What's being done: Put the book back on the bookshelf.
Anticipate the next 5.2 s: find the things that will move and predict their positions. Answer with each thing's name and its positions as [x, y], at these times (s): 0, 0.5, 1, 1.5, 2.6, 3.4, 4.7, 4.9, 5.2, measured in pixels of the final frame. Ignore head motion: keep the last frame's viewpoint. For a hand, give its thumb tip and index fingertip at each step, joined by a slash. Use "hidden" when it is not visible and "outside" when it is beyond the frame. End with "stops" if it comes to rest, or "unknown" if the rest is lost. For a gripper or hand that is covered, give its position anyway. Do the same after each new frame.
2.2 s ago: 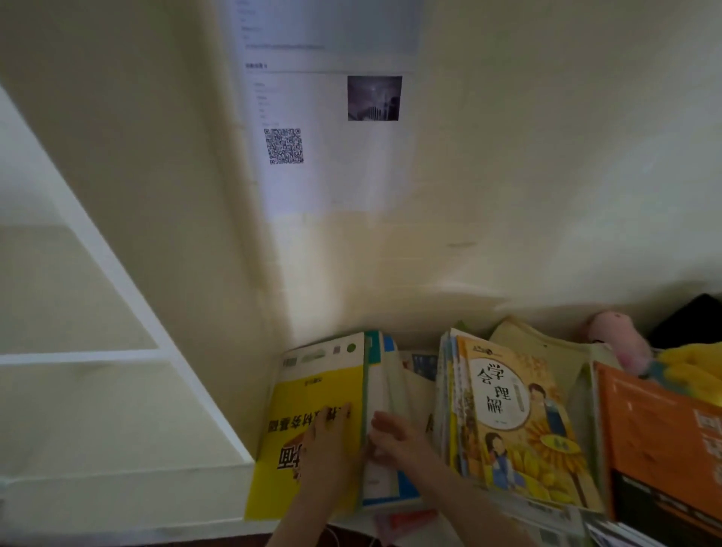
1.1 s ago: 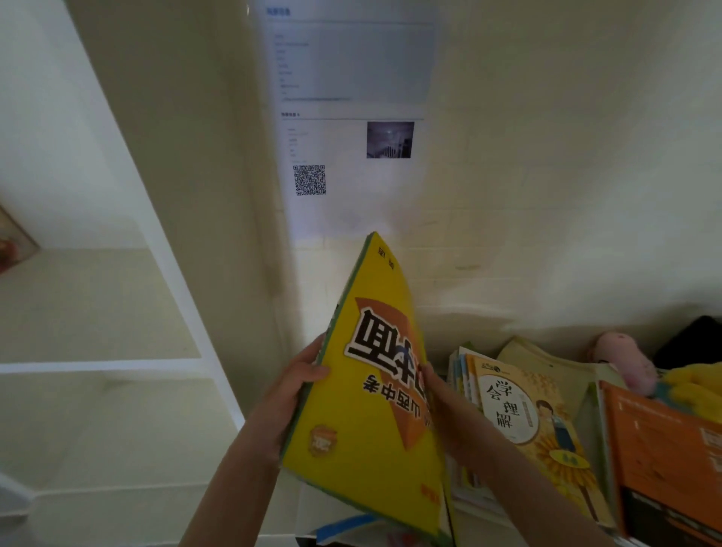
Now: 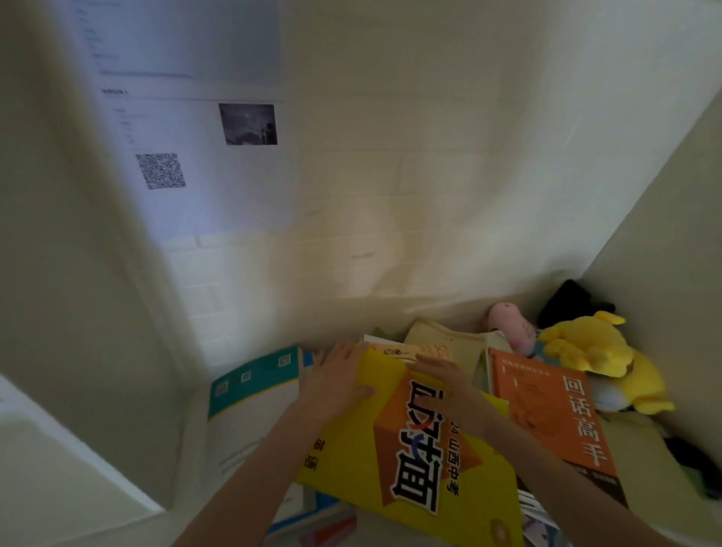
yellow English workbook: [412, 445] [407, 446] [414, 426] [415, 428] [434, 486] [434, 486] hidden hidden hidden
white and teal math workbook: [253, 426] [253, 426] [253, 426] [259, 439] [367, 347] [415, 429] stops
blue and pale green exam book: [316, 505] [316, 505] [316, 505] [316, 505] [316, 505] [316, 505] [269, 440] stops
left hand: [376, 384]/[368, 338] [359, 404]/[338, 372] [349, 438]/[346, 449] [319, 440]/[276, 403] [337, 335]/[354, 300] [388, 379]/[374, 334] [322, 414]/[292, 382] [339, 441]/[285, 400] [338, 443]/[283, 401]
right hand: [414, 398]/[406, 362] [428, 409]/[424, 376] [411, 409]/[413, 367] [411, 409]/[414, 366] [414, 344]/[409, 332] [409, 381]/[393, 355] [433, 404]/[445, 358] stops

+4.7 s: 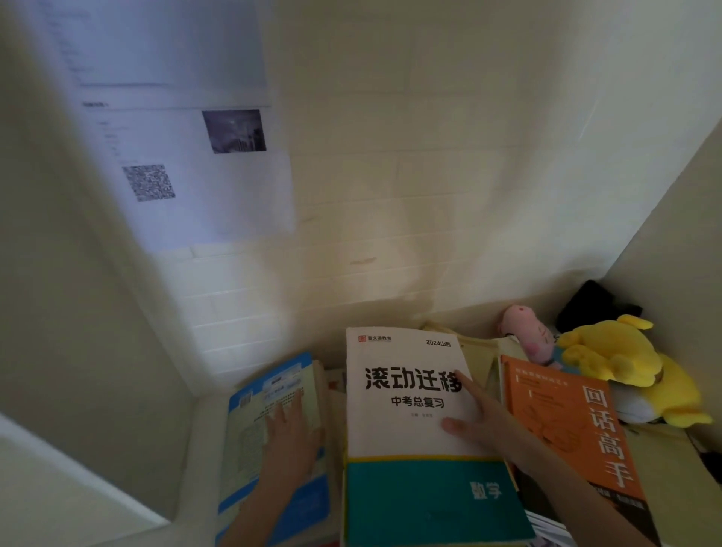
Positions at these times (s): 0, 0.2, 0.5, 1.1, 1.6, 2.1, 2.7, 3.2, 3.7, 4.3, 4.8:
white and teal math workbook: [423, 440] [424, 439] [424, 439] [424, 439] [424, 439] [424, 439] [424, 439] [424, 439] [424, 439] [424, 439] [341, 475]
blue and pale green exam book: [271, 451] [274, 447] [271, 449] [247, 432] [391, 372] [430, 416] [434, 399] [434, 402] [435, 414] [444, 419] [462, 407]
left hand: [324, 425]/[294, 391] [343, 453]/[289, 410] [342, 454]/[286, 410] [254, 405]/[262, 389] [332, 363]/[359, 360] [368, 388]/[363, 370] [381, 334]/[403, 318] [437, 473]/[435, 398] [393, 449]/[389, 378] [379, 377]/[338, 335] [413, 377]/[373, 340]
right hand: [438, 418]/[453, 367] [439, 418]/[454, 367] [439, 418]/[453, 368] [438, 418]/[452, 368] [448, 428]/[437, 398] [457, 398]/[472, 389] [502, 370]/[511, 367] [491, 430]/[501, 400] [449, 390]/[455, 355] [465, 425]/[485, 420] [479, 428]/[469, 417]

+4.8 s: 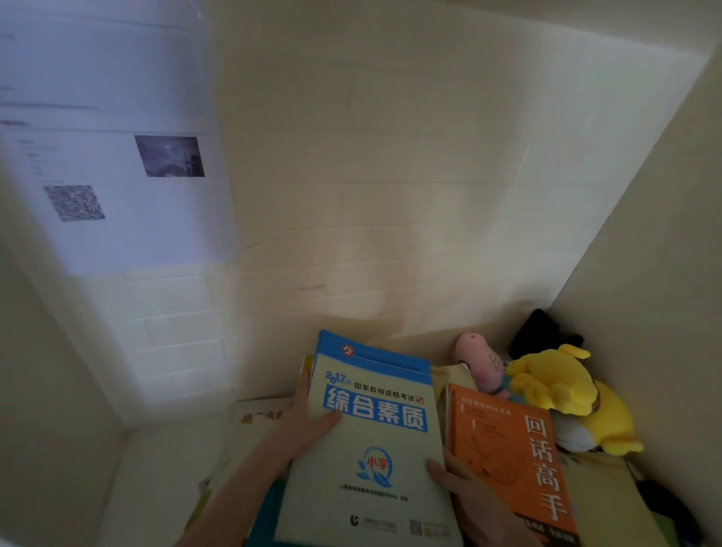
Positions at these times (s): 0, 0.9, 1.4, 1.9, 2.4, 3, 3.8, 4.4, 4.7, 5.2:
yellow English workbook: hidden hidden hidden [420, 285] [414, 290] [397, 274] [385, 280] [364, 228] [379, 153] hidden
white and teal math workbook: [266, 517] [268, 493] [218, 485] [377, 283] [381, 260] [410, 245] [382, 288] [357, 216] hidden hidden
blue and pale green exam book: [370, 445] [372, 402] [369, 375] [369, 400] [371, 391] [372, 381] [365, 380] [357, 350] [366, 335] hidden
left hand: [348, 409]/[315, 368] [343, 388]/[309, 350] [323, 383]/[292, 326] [325, 388]/[293, 345] [316, 268]/[308, 273] [289, 254]/[303, 285] [307, 385]/[279, 338] [315, 383]/[300, 330] [318, 395]/[294, 304] unknown
right hand: [413, 462]/[409, 448] [414, 425]/[425, 380] [405, 415]/[427, 362] [406, 399]/[446, 349] [402, 396]/[436, 347] [408, 374]/[425, 343] [401, 412]/[430, 367] [403, 380]/[425, 326] [431, 379]/[457, 311] unknown

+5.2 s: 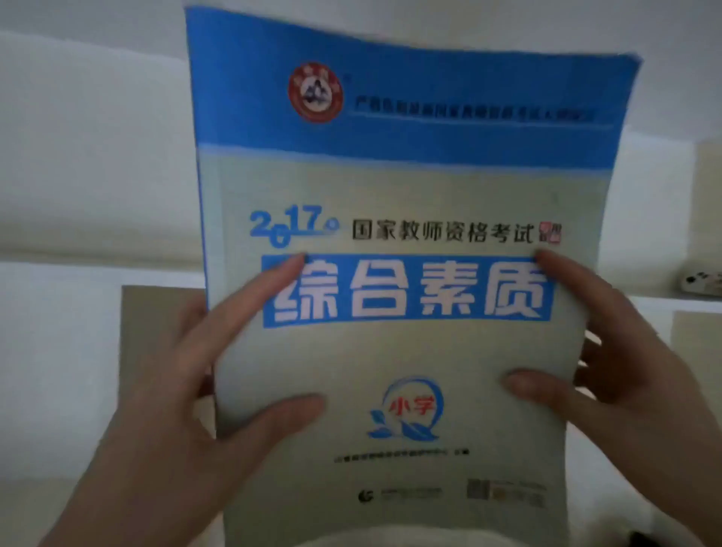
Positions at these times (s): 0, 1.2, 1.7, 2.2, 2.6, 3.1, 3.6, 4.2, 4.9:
blue and pale green exam book: [400, 293] outside outside outside outside outside outside outside outside
left hand: [315, 436]/[295, 264] outside outside outside outside outside outside outside [166, 250]/[191, 243]
right hand: [515, 395]/[555, 266] outside outside outside outside outside outside outside [157, 292]/[153, 281]

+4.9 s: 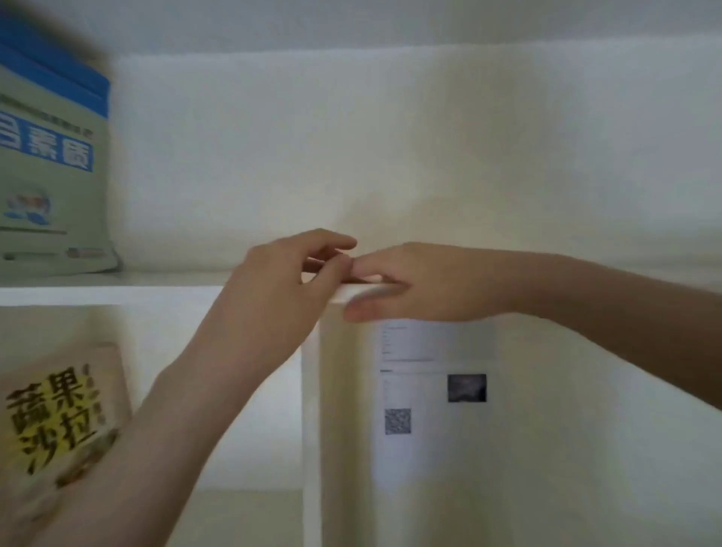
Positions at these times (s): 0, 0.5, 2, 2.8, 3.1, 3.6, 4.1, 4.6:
left hand: [358, 254]/[380, 244] outside outside outside outside outside outside outside
right hand: [350, 306]/[330, 292] outside outside outside outside outside outside outside

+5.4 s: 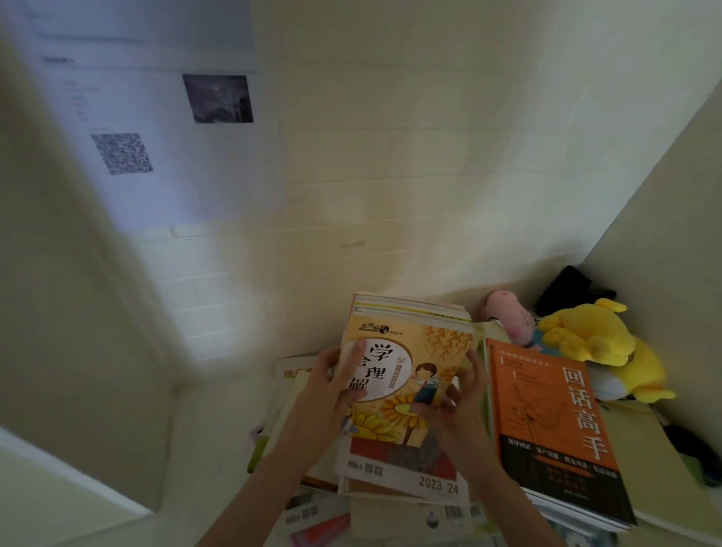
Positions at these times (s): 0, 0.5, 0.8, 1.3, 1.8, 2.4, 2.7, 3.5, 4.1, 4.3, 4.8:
stack of children's books with sunflower cover: [404, 372] [314, 373] outside hidden outside outside outside outside outside outside hidden
left hand: [366, 379]/[358, 339] [278, 390]/[230, 318] [14, 510]/outside unknown
right hand: [415, 408]/[458, 348] [353, 404]/[365, 321] [156, 476]/[136, 355] unknown

